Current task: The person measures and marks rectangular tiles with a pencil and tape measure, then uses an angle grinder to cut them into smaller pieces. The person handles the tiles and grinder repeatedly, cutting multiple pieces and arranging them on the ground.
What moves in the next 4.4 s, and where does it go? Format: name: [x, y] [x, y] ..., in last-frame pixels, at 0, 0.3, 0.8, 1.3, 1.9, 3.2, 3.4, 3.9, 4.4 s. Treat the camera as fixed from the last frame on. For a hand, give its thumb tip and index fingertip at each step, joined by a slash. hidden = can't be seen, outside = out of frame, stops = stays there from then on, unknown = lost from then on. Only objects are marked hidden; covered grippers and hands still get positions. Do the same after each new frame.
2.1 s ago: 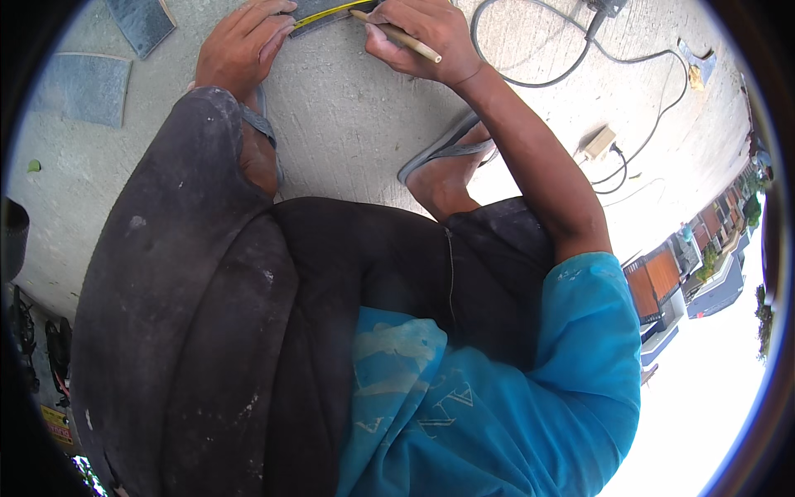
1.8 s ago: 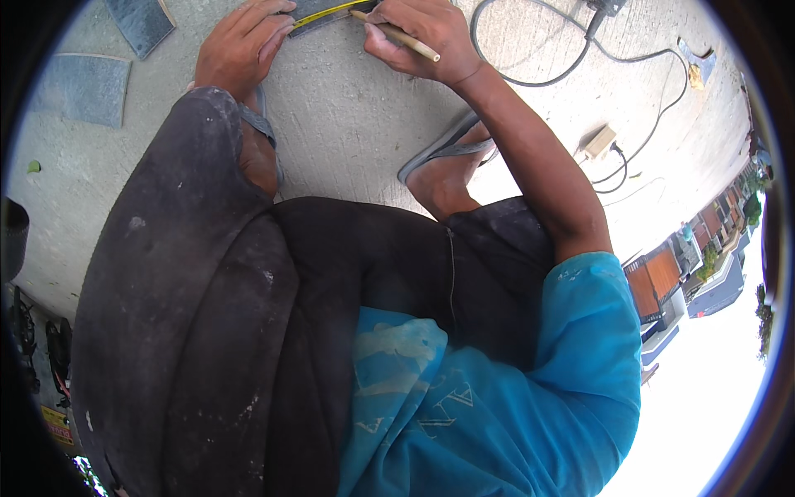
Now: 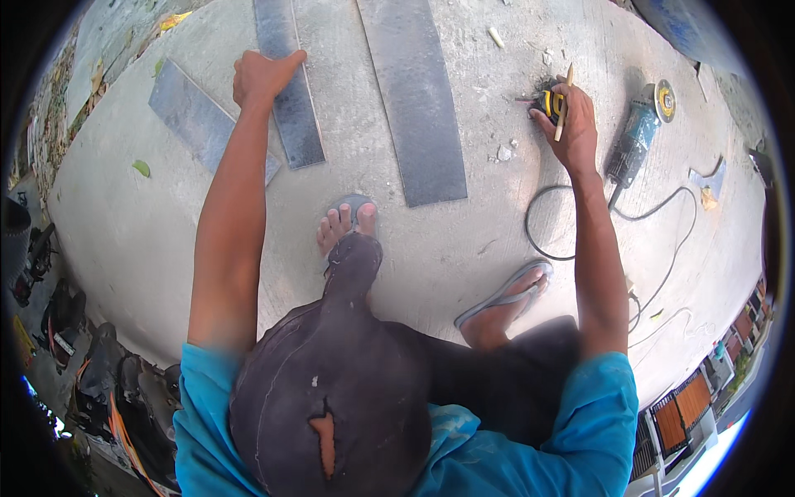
tan wooden-coloured marking pen: [564, 102] [635, 140] [485, 230] [449, 229] [453, 222] stops
narrow grey tile strip: [287, 77] [259, 55] [375, 103] [392, 105] [397, 105] [398, 86] [398, 88] [404, 102] [405, 105]
left hand: [301, 58]/[256, 64] [262, 67]/[245, 36] [314, 76]/[381, 71] [346, 61]/[407, 80] [350, 61]/[410, 80] outside outside outside [369, 3]/outside
right hand: [536, 110]/[555, 91] [594, 113]/[624, 117] [447, 220]/[479, 216] [427, 211]/[451, 217] [431, 205]/[450, 210] [435, 210]/[455, 216] [434, 210]/[454, 216] [431, 206]/[454, 212] [434, 204]/[457, 210]

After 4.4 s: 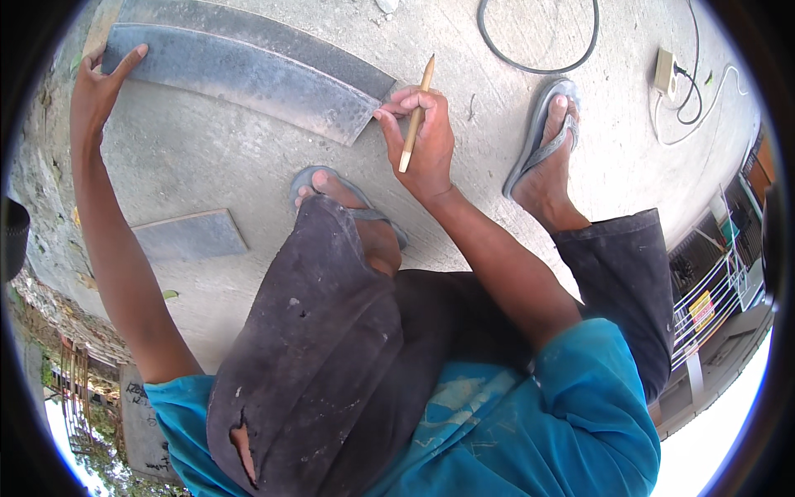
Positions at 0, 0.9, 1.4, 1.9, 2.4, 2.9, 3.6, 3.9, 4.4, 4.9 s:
tan wooden-coloured marking pen: [416, 113] [418, 111] [424, 110] [394, 65] outside [143, 4] outside outside [223, 10] [311, 47]
narrow grey tile strip: [245, 76] [248, 75] [248, 78] [229, 68] [216, 60] [214, 62] [211, 61] [209, 62] [214, 59] [259, 73]
left hand: [141, 49]/[103, 51] [143, 49]/[101, 50] [137, 56]/[104, 79] [220, 63]/[166, 79] [230, 63]/[167, 71] [229, 65]/[167, 72] [228, 63]/[166, 71] [227, 63]/[165, 70] [228, 60]/[171, 61] [220, 58]/[165, 63]
right hand: [379, 114]/[406, 102] [381, 111]/[409, 98] [386, 114]/[411, 100] [366, 77]/[358, 35] [142, 4]/outside [137, 10]/[128, 4] [134, 11]/[126, 6] [134, 11]/[125, 6] [144, 12]/[142, 7] [303, 63]/[293, 46]

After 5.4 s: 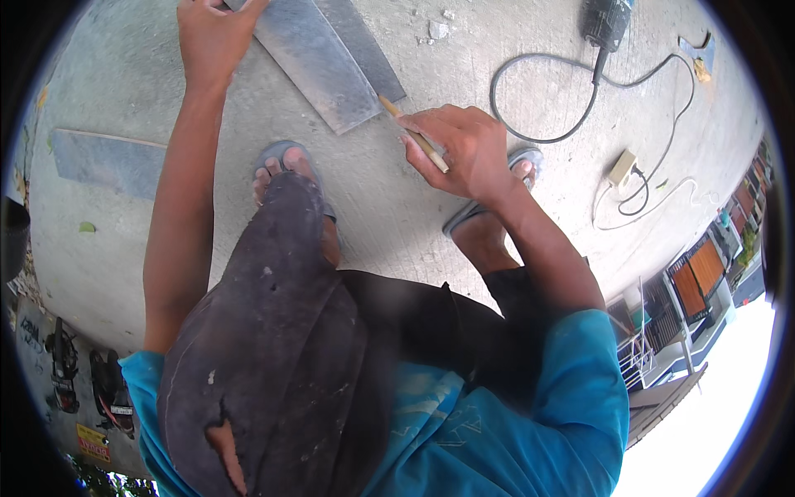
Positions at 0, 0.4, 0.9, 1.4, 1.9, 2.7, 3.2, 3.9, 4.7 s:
tan wooden-coloured marking pen: [414, 134] [439, 127] outside outside outside outside outside stops
small white pen cap: outside outside outside outside outside [256, 2] outside outside outside
narrow grey tile strip: [306, 47] [302, 38] [275, 5] [167, 55] [152, 56] stops
wide dark grey tile: [354, 37] [354, 37] [354, 37] [354, 37] [354, 37] [354, 37] [354, 37] outside outside
teal angle grinder: [609, 15] [609, 15] [609, 15] [609, 15] [609, 15] [609, 15] [609, 15] [609, 15] outside
left hand: outside outside outside [183, 20]/[125, 51] outside [251, 18]/outside [278, 21]/outside [240, 23]/outside outside
right hand: [411, 140]/[405, 125] [432, 133]/[428, 116] outside outside outside outside outside outside outside/[620, 20]

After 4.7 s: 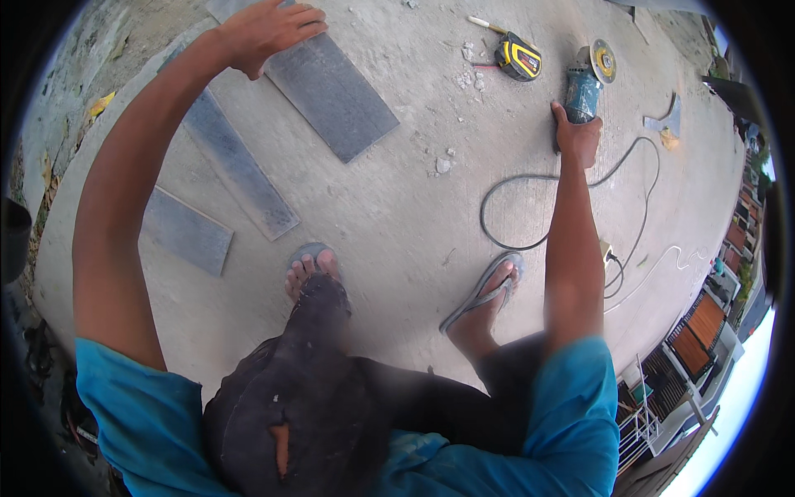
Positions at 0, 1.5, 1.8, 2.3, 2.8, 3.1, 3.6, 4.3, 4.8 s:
wide dark grey tile: [304, 60] [276, 62] [276, 62] [276, 62] [299, 41] stops
teal angle grinder: [583, 93] [372, 41] [293, 19] [237, 10] [227, 7] stops
left hand: [270, 61]/[332, 21] [333, 174]/[330, 163] [293, 137]/[301, 136] [279, 99]/[237, 64] [298, 102]/[256, 47] stops
right hand: [553, 108]/[590, 124] [319, 99]/[352, 63] [264, 78]/[303, 35] [246, 59]/[278, 20] [237, 52]/[264, 21] [237, 52]/[261, 20] [239, 52]/[262, 21] [243, 38]/[265, 12] [244, 37]/[267, 8]

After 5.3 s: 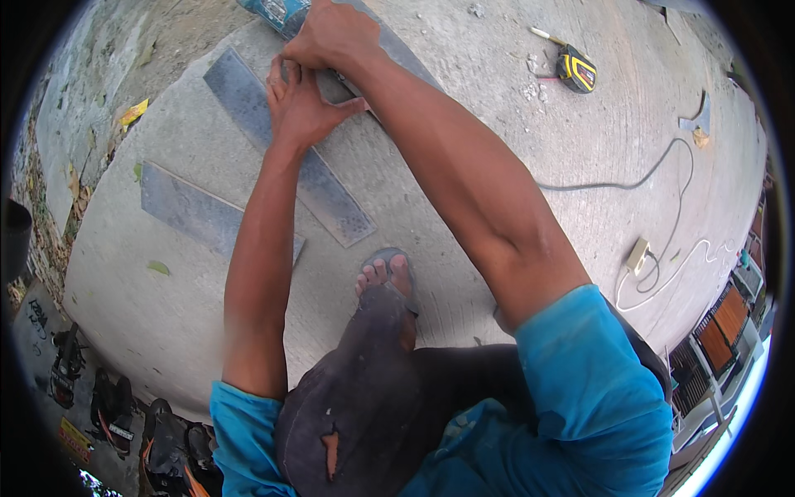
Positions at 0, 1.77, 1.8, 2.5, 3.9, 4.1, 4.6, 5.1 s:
wide dark grey tile: [376, 52] [401, 75] [402, 75] [409, 80] [418, 95] [419, 95] [428, 99] [438, 105]
teal angle grinder: [283, 10] [304, 35] [304, 35] [315, 42] [340, 67] [343, 70] [352, 79] [360, 89]
left hand: [366, 106]/[310, 45] [354, 112]/[316, 55] [352, 112]/[315, 55] [347, 102]/[305, 42] [327, 90]/[299, 46] [323, 90]/[296, 47] stops
right hand: [304, 42]/[321, 13] [316, 58]/[343, 38] [317, 59]/[344, 39] [338, 72]/[354, 44] [365, 95]/[391, 53] [367, 107]/[386, 70] [380, 117]/[394, 76] [388, 129]/[403, 89]

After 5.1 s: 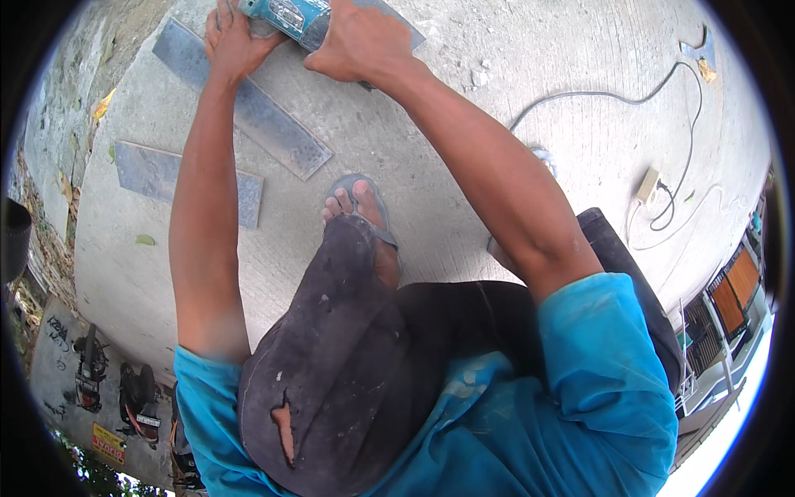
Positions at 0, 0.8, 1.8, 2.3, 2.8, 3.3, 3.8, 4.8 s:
teal angle grinder: [294, 17] [310, 26] [327, 39] [330, 41] [341, 50] [351, 56] [360, 61] [373, 72]
left hand: [272, 34]/[245, 5] [270, 30]/outside [267, 36]/[227, 2] [257, 27]/outside unknown
right hand: [328, 48]/[344, 10] [346, 59]/[358, 23] [359, 76]/[375, 39] [367, 82]/[380, 38] [376, 89]/[388, 52] [385, 99]/[397, 59] [388, 107]/[408, 65] [403, 120]/[417, 84]

